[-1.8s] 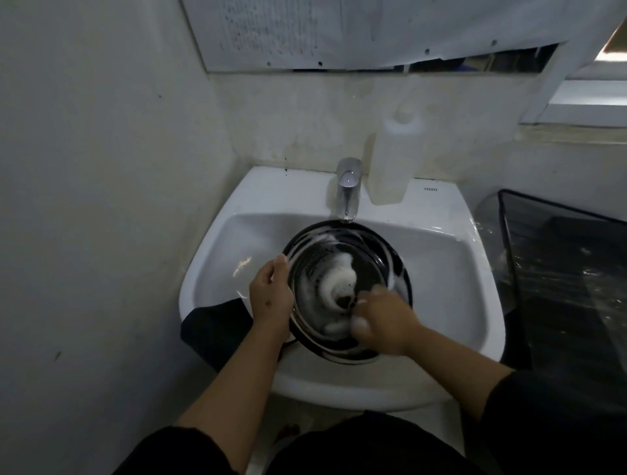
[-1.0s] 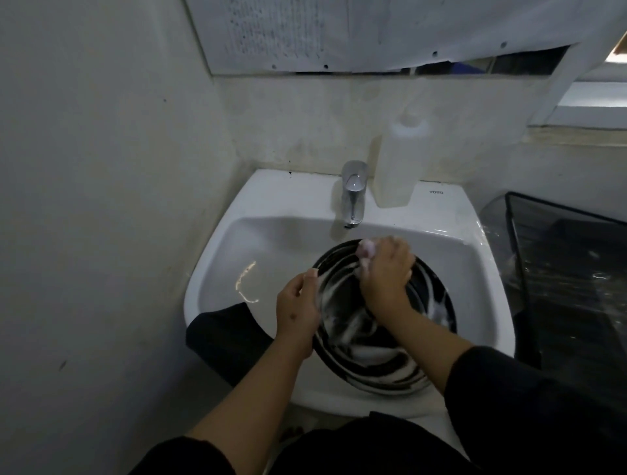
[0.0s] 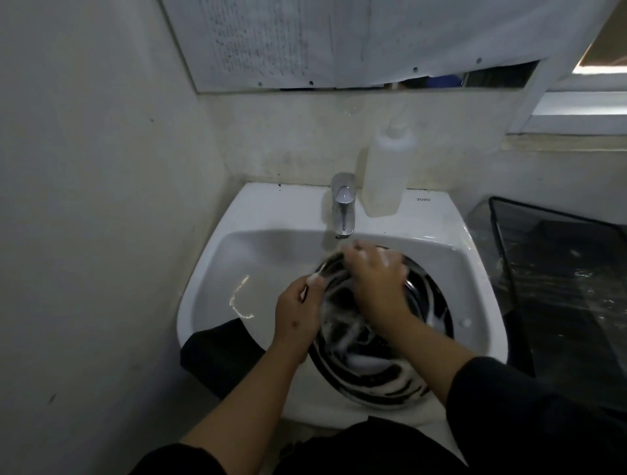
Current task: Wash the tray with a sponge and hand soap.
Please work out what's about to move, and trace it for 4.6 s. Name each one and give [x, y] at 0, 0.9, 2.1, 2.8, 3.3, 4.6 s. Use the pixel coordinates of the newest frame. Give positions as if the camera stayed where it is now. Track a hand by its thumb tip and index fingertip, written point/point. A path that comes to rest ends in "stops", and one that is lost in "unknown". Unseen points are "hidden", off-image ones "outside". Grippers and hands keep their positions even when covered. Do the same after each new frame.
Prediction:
round black tray: [378, 325] [349, 302] [337, 300] [364, 317] [360, 322] [363, 306]
pink sponge: [361, 255] [343, 327] [358, 308] [335, 251] [373, 244] [364, 233]
left hand: [318, 272]/[332, 278] [280, 274]/[295, 282] [282, 286]/[274, 278] [336, 266]/[345, 287] [324, 264]/[335, 288] [307, 250]/[330, 260]
right hand: [360, 273]/[348, 248] [345, 334]/[353, 338] [351, 316]/[362, 311] [341, 261]/[325, 236] [362, 254]/[363, 252] [366, 248]/[360, 227]

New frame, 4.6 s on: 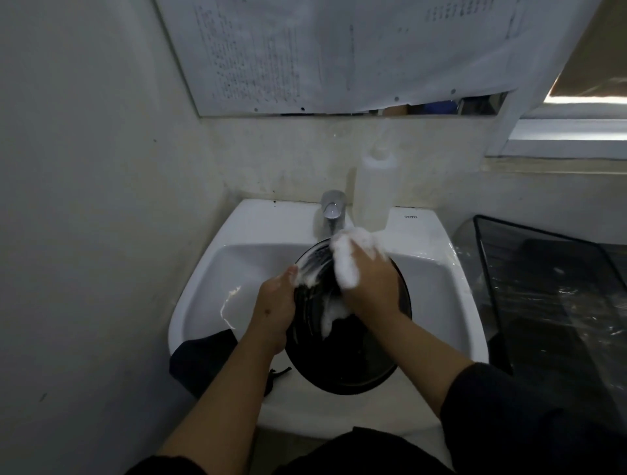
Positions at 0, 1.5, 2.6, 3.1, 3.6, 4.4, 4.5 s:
round black tray: [347, 316] [342, 331] [337, 313] [328, 288] [357, 304] [334, 303] [337, 308]
pink sponge: [349, 247] [336, 246] [371, 243] [387, 226] [330, 247] [374, 229] [359, 226]
left hand: [295, 262]/[316, 272] [335, 273]/[350, 276] [313, 273]/[329, 271] [292, 267]/[316, 260] [333, 265]/[349, 266] [322, 257]/[337, 256] [331, 241]/[346, 248]
right hand: [350, 261]/[346, 241] [323, 280]/[315, 241] [378, 251]/[364, 230] [385, 220]/[367, 218] [338, 273]/[335, 238] [362, 226]/[358, 222] [354, 230]/[342, 217]

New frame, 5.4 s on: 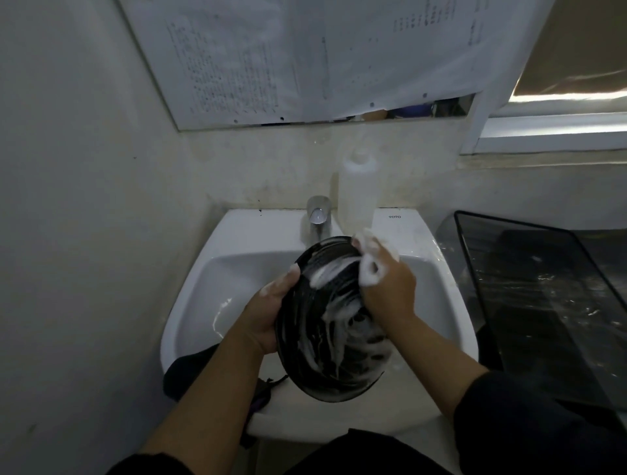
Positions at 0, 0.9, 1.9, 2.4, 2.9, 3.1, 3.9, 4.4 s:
round black tray: [334, 319] [334, 334] [327, 313] [336, 317] [349, 309] [349, 309] [343, 306] [335, 328]
pink sponge: [366, 247] [352, 254] [374, 285] [334, 245] [333, 255] [345, 244] [369, 275] [398, 288]
left hand: [313, 270]/[336, 272] [313, 289]/[332, 290] [329, 305]/[343, 290] [341, 293]/[353, 279] [319, 273]/[332, 264] [317, 268]/[332, 260] [351, 267]/[374, 274] [283, 304]/[283, 306]
right hand: [371, 251]/[359, 230] [352, 255]/[345, 258] [357, 235]/[356, 255] [322, 270]/[329, 250] [336, 266]/[337, 249] [335, 266]/[331, 246] [335, 277]/[355, 255] [379, 293]/[371, 285]

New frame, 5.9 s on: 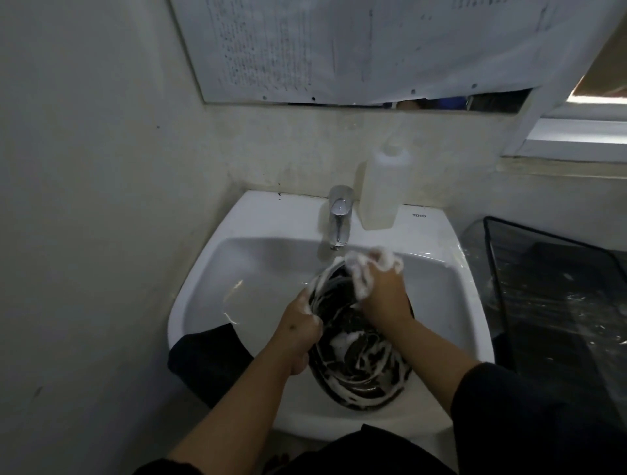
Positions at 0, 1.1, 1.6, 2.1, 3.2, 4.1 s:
round black tray: [359, 335] [359, 321] [375, 330] [322, 327] [339, 327] [337, 328]
pink sponge: [364, 264] [385, 257] [368, 281] [353, 352] [304, 341] [331, 371]
left hand: [324, 322]/[329, 280] [317, 302]/[320, 274] [316, 289]/[332, 289] [268, 300]/[280, 300] [283, 304]/[301, 306] [290, 301]/[293, 295]
right hand: [362, 276]/[354, 261] [388, 276]/[391, 257] [365, 307]/[373, 290] [359, 361]/[355, 341] [302, 357]/[293, 324] [332, 380]/[333, 371]

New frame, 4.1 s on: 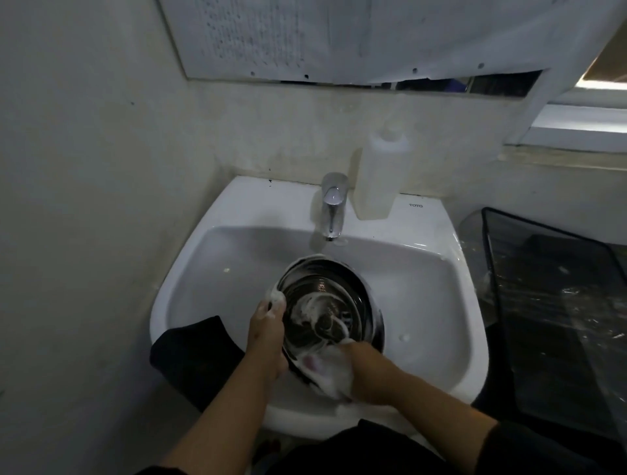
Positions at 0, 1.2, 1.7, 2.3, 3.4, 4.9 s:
round black tray: [328, 321] [352, 323] [344, 313] [348, 307] [338, 303] [332, 306]
pink sponge: [321, 365] [313, 275] [311, 330] [314, 283] [341, 341] [424, 219]
left hand: [280, 293]/[283, 286] [284, 289]/[300, 288] [279, 292]/[294, 295] [285, 289]/[297, 289] [281, 293]/[297, 298] [279, 292]/[284, 294]
right hand: [322, 375]/[323, 365] [314, 287]/[310, 279] [314, 343]/[312, 331] [314, 302]/[299, 285] [340, 348]/[341, 345] [335, 212]/[335, 241]

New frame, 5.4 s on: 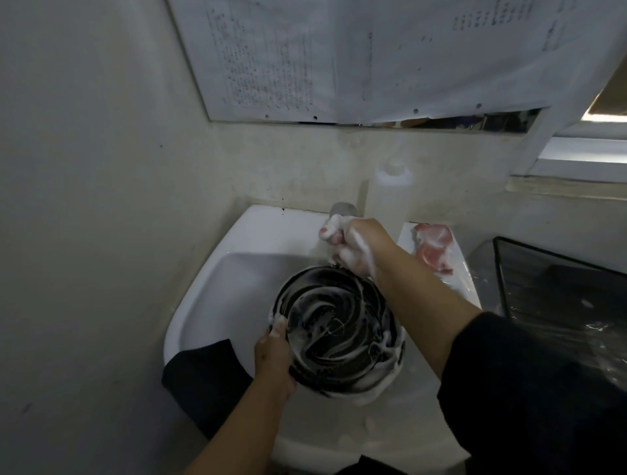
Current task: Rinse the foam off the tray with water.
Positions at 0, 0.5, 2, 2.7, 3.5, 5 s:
round black tray: [337, 332] [345, 337] [356, 339] [352, 335] [348, 333] [342, 342]
left hand: [283, 317]/[289, 319] [285, 323]/[297, 325] [296, 317]/[310, 323] [295, 315]/[308, 320] [291, 317]/[301, 319] [379, 351]/[382, 313]
right hand: [330, 242]/[336, 234] [335, 222]/[338, 219] [318, 318]/[332, 278] [312, 342]/[320, 301] [311, 323]/[321, 287] [390, 338]/[383, 330]

